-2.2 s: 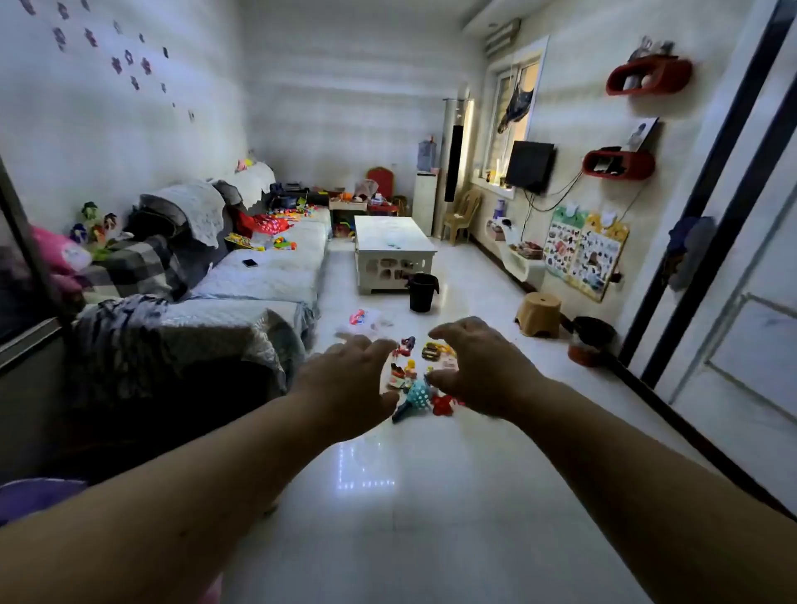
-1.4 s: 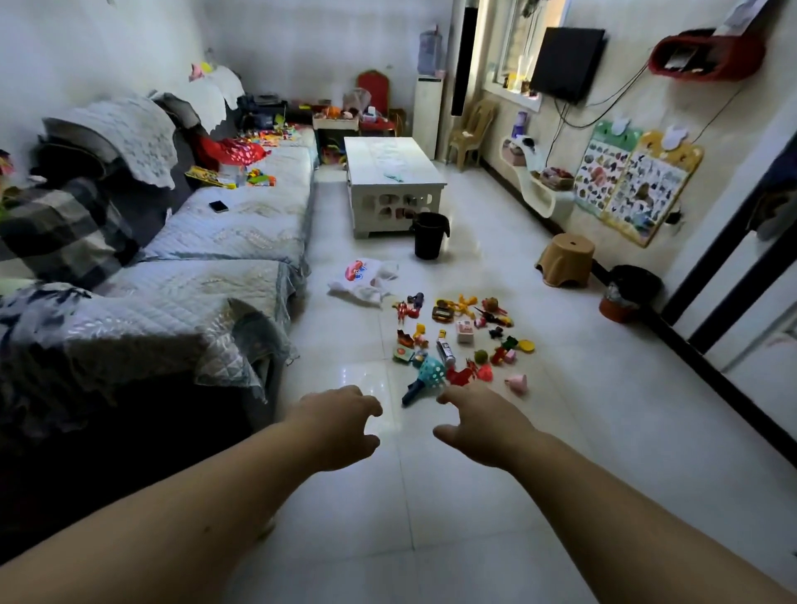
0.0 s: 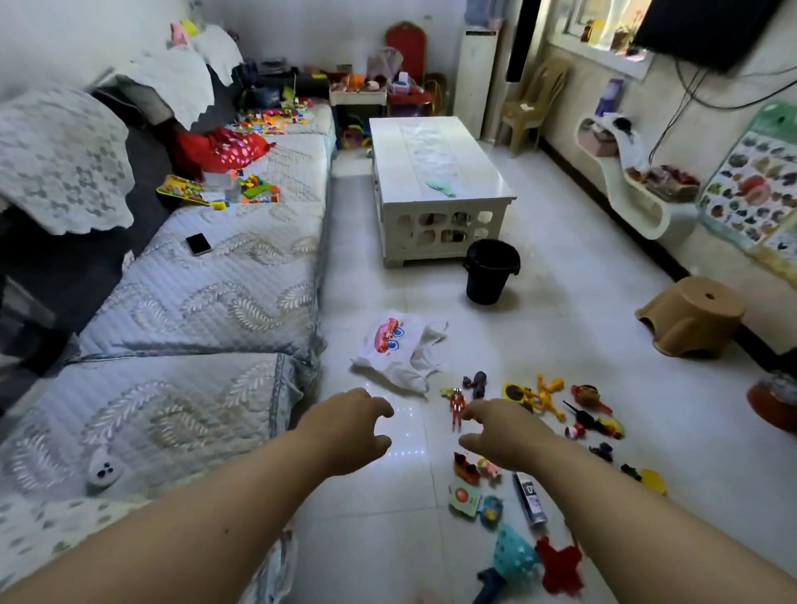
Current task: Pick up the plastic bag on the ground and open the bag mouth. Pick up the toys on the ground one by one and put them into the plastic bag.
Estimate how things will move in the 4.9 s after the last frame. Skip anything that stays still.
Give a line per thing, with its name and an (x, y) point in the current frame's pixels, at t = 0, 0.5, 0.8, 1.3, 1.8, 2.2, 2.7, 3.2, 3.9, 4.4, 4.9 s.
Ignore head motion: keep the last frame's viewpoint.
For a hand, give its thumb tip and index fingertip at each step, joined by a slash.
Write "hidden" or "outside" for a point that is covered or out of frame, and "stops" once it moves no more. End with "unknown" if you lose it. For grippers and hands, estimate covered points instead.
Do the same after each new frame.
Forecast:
white plastic bag: (398, 351) (398, 351) (398, 351) (398, 351) (398, 351) (398, 351) (410, 347) (453, 314) (525, 271) (560, 290) (562, 309)
left hand: (393, 434)/(395, 403) (414, 274)/(418, 265) (424, 233)/(428, 230) (422, 224)/(434, 224) (442, 262)/(450, 264) (445, 300)/(452, 305) (435, 331)/(437, 334) (464, 295)/(481, 293) (529, 251)/(524, 251) (556, 281)/(553, 285) (559, 302)/(555, 306)
right hand: (460, 435)/(460, 412) (458, 281)/(461, 277) (464, 245)/(469, 244) (437, 250)/(447, 256) (449, 288)/(455, 297) (438, 322)/(443, 328) (428, 368)/(427, 382) (453, 332)/(475, 340) (538, 299)/(542, 309) (574, 321)/(578, 324) (571, 349)/(587, 349)

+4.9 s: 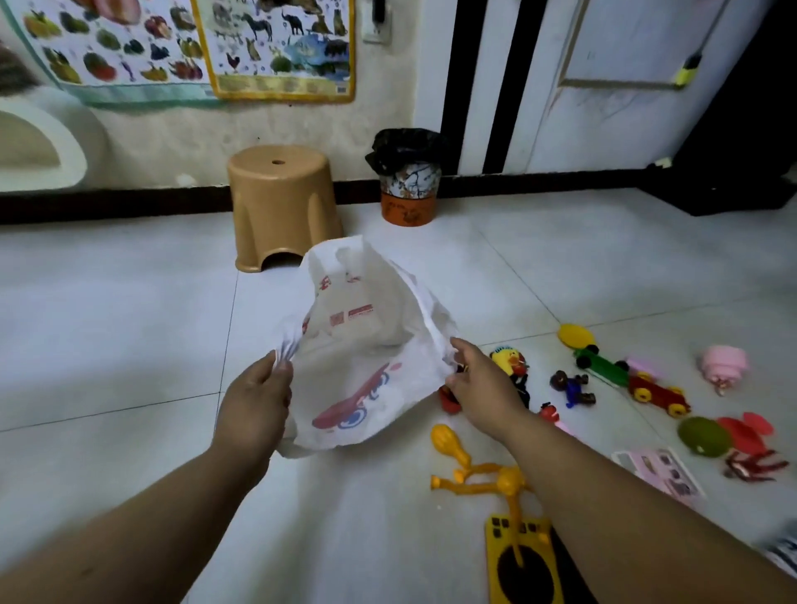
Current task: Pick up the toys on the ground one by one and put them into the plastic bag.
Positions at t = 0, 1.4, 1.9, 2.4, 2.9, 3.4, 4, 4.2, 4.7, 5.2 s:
white plastic bag: (364, 346) (363, 331) (347, 344) (350, 336) (405, 351) (380, 306) (345, 326) (336, 345) (365, 368) (366, 357)
yellow long-legged giraffe toy: (496, 482) (466, 407) (359, 353) (367, 379) stops
yellow and black toy stove: (529, 563) (529, 563) (529, 563) (529, 563) (552, 603) (430, 435) (356, 369) (358, 406) stops
left hand: (283, 357)/(300, 376) (297, 346)/(313, 363) (267, 366)/(266, 384) (312, 362)/(314, 379) (342, 369)/(352, 388) (318, 371)/(321, 394) (301, 378)/(302, 408) (298, 380)/(299, 404) (315, 391)/(321, 414) (294, 397)/(298, 423)
right hand: (450, 372)/(448, 335) (487, 432)/(476, 380) (370, 340)/(389, 338) (476, 550)/(472, 471) outside/(522, 514) (454, 389)/(443, 392) (367, 369)/(363, 364) (416, 358)/(438, 340) (490, 531)/(492, 487) (441, 454)/(445, 455)

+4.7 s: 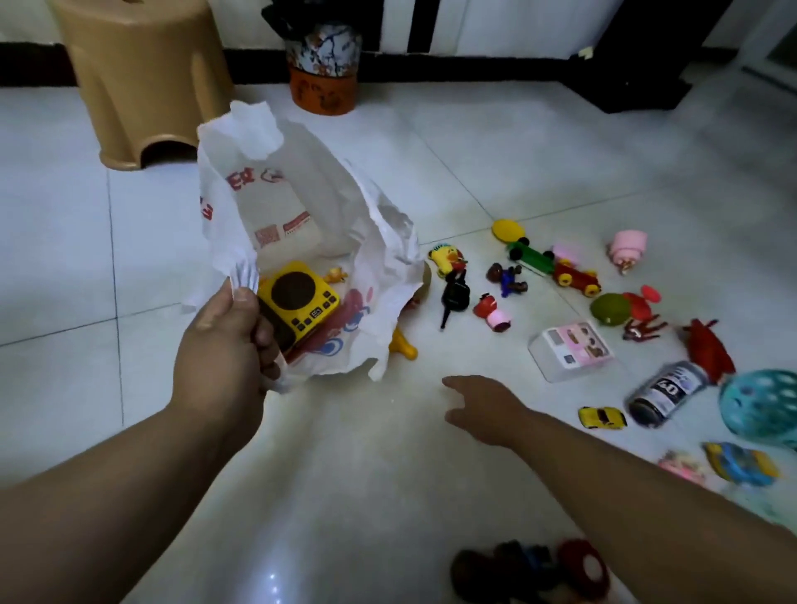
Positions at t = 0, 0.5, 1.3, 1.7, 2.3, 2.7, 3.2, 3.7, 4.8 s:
white plastic bag: (311, 243) (310, 244) (291, 232) (319, 262) (325, 283) (307, 269) (300, 263) (308, 278) (312, 277)
yellow toy drumstick: (402, 344) (398, 331) (306, 316) (302, 376) stops
brown baby doll in blue shorts: (501, 573) (501, 573) (501, 573) (501, 573) (490, 554) (404, 388) (290, 308) stops
small brown figurine: hidden hidden hidden outside outside outside outside (460, 585) (371, 339)
left hand: (244, 290)/(257, 313) (218, 297)/(228, 326) (233, 274)/(254, 308) (266, 319)/(275, 346) (274, 352)/(284, 386) (251, 339)/(269, 373) (227, 327)/(237, 357) (242, 343)/(243, 370) (240, 315)/(256, 337)
right hand: (444, 412)/(443, 374) (391, 353)/(394, 354) (318, 322)/(296, 299) (489, 585)/(462, 498) (474, 575)/(473, 553) (389, 348)/(376, 365) (316, 302)/(328, 278) outside/(438, 513) (383, 231)/(386, 251)

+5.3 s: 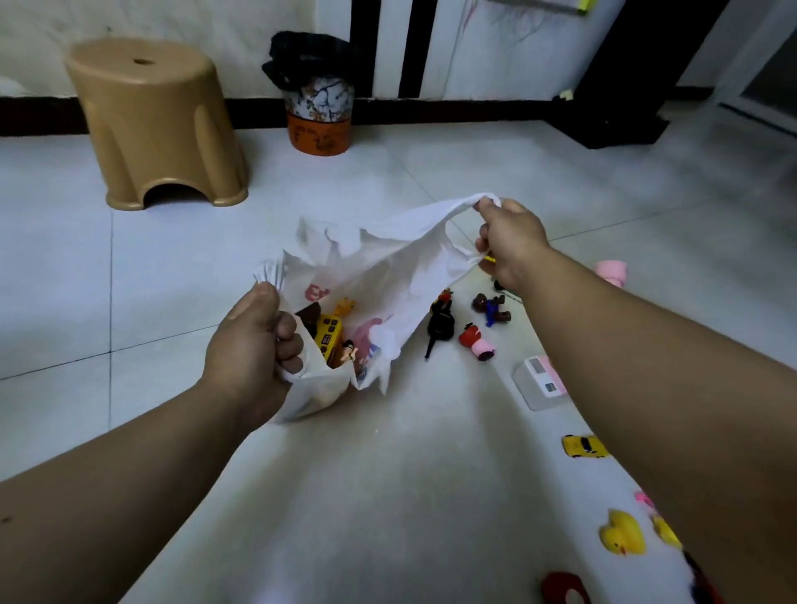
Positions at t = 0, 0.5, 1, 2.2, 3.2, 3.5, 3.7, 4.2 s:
white plastic bag: (367, 299) (404, 314) (426, 321) (378, 291) (416, 352) (415, 349) (414, 350) (401, 338)
pink and white toy box: (540, 380) (540, 380) (536, 375) (351, 326) (368, 341) stops
red toy strawberry half: (565, 589) (565, 589) hidden hidden (545, 579) (600, 511) (604, 528) (428, 379)
yellow rubber duck: (621, 533) (621, 533) (621, 533) (621, 533) (621, 533) (560, 490) (518, 460) (408, 383)
left hand: (275, 298)/(267, 320) (328, 335)/(350, 341) (353, 348)/(381, 351) (314, 341)/(331, 364) (341, 364)/(365, 361) (334, 362)/(357, 359) (336, 365)/(358, 360) (336, 353)/(361, 356)
right hand: (480, 203)/(470, 203) (529, 336)/(525, 334) (512, 404)/(533, 368) (353, 283)/(387, 308) outside/(545, 551) (589, 534)/(605, 495) (602, 549)/(612, 521) (412, 381)/(414, 359)

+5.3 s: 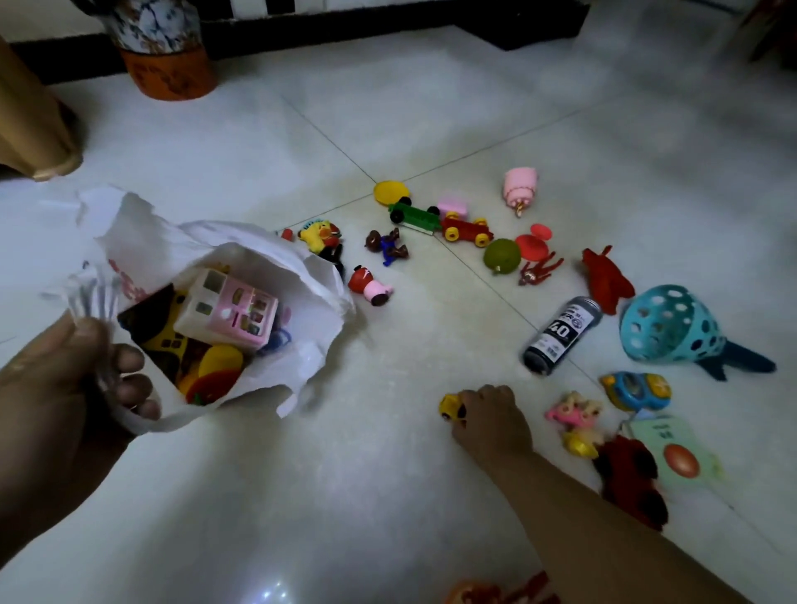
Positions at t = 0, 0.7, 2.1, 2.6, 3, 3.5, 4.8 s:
white plastic bag: hidden (196, 306) (8, 249) (102, 254) (33, 265) (95, 310) (36, 297)
yellow toy car: (453, 407) (471, 428) (125, 297) (125, 297) (125, 297) (125, 297) hidden
red action figure: (521, 593) (521, 593) hidden hidden hidden outside (92, 350)
right hand: (462, 414)/(466, 394) (460, 444)/(467, 417) (177, 205)/(155, 110) (126, 107)/(129, 117) (161, 301)/(135, 270) outside (155, 315)/(167, 289)

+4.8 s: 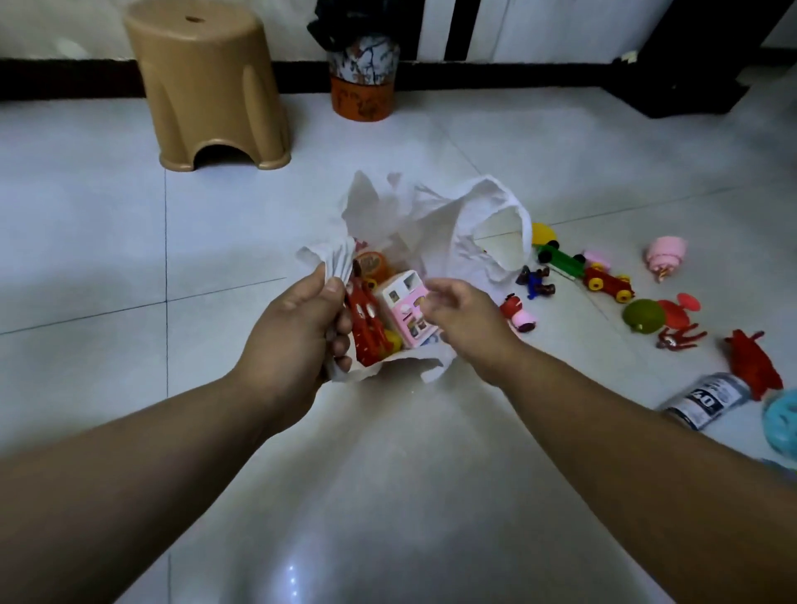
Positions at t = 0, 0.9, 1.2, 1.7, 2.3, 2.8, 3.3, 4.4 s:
white plastic bag: (417, 274) (432, 286) (431, 264) (392, 236) (366, 123) (522, 15) (533, 82) (505, 99)
cream star plush toy: hidden (491, 462) (396, 308) hidden hidden hidden (510, 80) hidden
yellow toy horse with teal mane: (478, 256) (478, 256) (478, 256) (478, 256) (478, 256) (478, 256) (478, 256) (471, 230)
left hand: (336, 276)/(359, 281) (355, 274)/(375, 280) (353, 266)/(375, 275) (376, 195)/(388, 183) outside outside (495, 62)/(501, 49) (480, 82)/(496, 66)
right hand: (421, 300)/(421, 281) (483, 477)/(477, 427) (375, 305)/(391, 263) (484, 207)/(489, 208) outside outside (593, 44)/(592, 53) (466, 225)/(477, 228)

